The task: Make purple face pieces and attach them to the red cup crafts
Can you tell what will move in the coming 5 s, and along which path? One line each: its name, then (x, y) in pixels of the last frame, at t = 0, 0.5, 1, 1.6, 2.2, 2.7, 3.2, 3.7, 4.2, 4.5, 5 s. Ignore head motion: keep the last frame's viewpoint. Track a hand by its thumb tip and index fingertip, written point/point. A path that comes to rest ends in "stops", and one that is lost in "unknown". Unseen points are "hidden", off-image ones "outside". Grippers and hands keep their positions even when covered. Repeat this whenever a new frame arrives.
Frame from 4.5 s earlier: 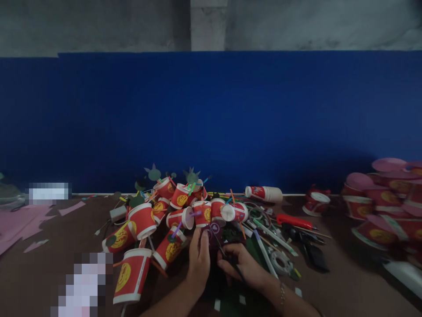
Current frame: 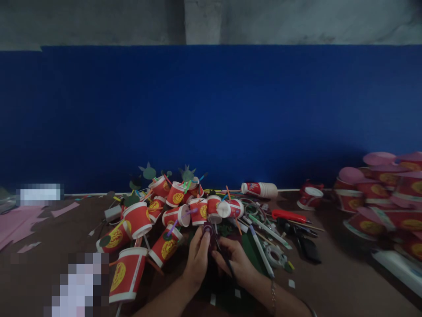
left hand: (209, 233)/(206, 226) (207, 231)/(206, 228) (209, 232)/(212, 231) (210, 233)/(211, 230) (208, 232)/(205, 227) (209, 232)/(208, 229) (206, 230)/(208, 227) (205, 229)/(207, 234) (209, 231)/(209, 228) (210, 232)/(213, 234) (211, 232)/(214, 235)

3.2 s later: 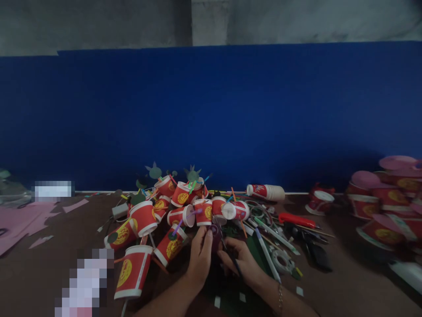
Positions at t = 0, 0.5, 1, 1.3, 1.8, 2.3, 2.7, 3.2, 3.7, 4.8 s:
black-handled scissors: (226, 247) (225, 247) (225, 248) (224, 248) (224, 248) (225, 248) (224, 248) (224, 248) (233, 239) (226, 248)
purple paper piece: (216, 233) (215, 233) (214, 234) (215, 235) (215, 235) (214, 234) (214, 235) (213, 236) (223, 245) (216, 235)
left hand: (211, 232)/(212, 229) (210, 230)/(212, 236) (214, 232)/(214, 230) (215, 234)/(218, 236) (216, 234)/(219, 237) (214, 233)/(215, 235) (214, 233)/(213, 233) (212, 232)/(210, 229) (226, 245)/(227, 249) (213, 233)/(214, 241)
right hand: (214, 254)/(220, 256) (214, 254)/(221, 256) (214, 256)/(221, 258) (214, 258)/(220, 257) (215, 257)/(220, 257) (214, 256)/(221, 259) (214, 256)/(222, 259) (214, 258)/(223, 259) (225, 242)/(228, 247) (215, 257)/(217, 252)

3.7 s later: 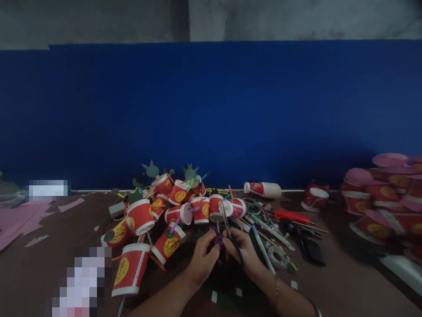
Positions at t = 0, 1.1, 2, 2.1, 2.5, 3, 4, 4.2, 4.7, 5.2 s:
black-handled scissors: (229, 236) (223, 245) stops
purple paper piece: (220, 242) (213, 232) stops
left hand: (223, 241)/(224, 246) (210, 231)/(211, 238) (209, 229)/(210, 237) (209, 229)/(210, 237) (209, 228)/(208, 236) (207, 228)/(209, 233) (211, 229)/(213, 236) (213, 230)/(215, 238) (211, 228)/(211, 238) (210, 228)/(210, 239)
right hand: (222, 239)/(224, 243) (212, 254)/(214, 249) (212, 251)/(218, 252) stops

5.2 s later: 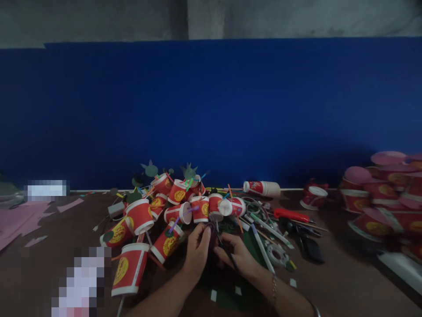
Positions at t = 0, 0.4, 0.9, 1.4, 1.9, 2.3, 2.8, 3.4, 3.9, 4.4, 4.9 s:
black-handled scissors: (221, 244) (221, 244) (221, 243) (221, 244) (220, 244) (220, 244) (221, 243) (226, 238) (231, 231) stops
purple paper piece: (213, 232) (213, 233) (212, 234) (213, 233) (212, 233) (212, 234) (212, 236) (214, 240) (217, 241) stops
left hand: (209, 227)/(209, 238) (210, 228)/(209, 239) (208, 227)/(209, 237) (208, 227)/(210, 237) (206, 225)/(208, 234) (207, 225)/(209, 235) (206, 226)/(207, 236) (207, 227)/(206, 238) (203, 254)/(201, 255) (210, 236)/(211, 231) (208, 237)/(211, 230)
right hand: (211, 253)/(217, 252) (211, 252)/(218, 251) (211, 249)/(219, 252) (211, 251)/(218, 252) (210, 250)/(219, 252) (211, 253)/(218, 253) (212, 254)/(219, 254) (216, 242)/(222, 246) (222, 233)/(224, 237) stops

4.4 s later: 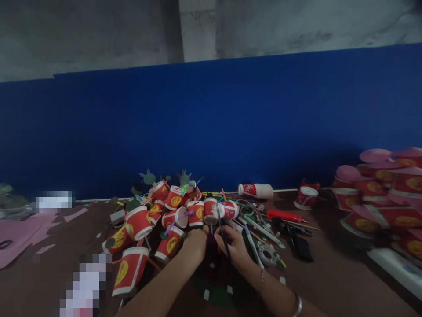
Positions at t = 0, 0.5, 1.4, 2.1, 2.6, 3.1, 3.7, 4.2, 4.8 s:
black-handled scissors: (222, 233) (223, 233) (224, 234) (215, 245) stops
purple paper piece: (212, 240) (212, 241) (205, 230) stops
left hand: (205, 240)/(207, 234) (203, 240)/(206, 234) (201, 227)/(201, 232) (204, 230)/(204, 238) (208, 232)/(205, 241) (208, 231)/(206, 239) (205, 229)/(204, 236) stops
right hand: (213, 237)/(216, 239) (214, 234)/(217, 237) (214, 235)/(215, 234) (207, 251)/(209, 250) (206, 252)/(209, 249) (205, 250)/(211, 250) stops

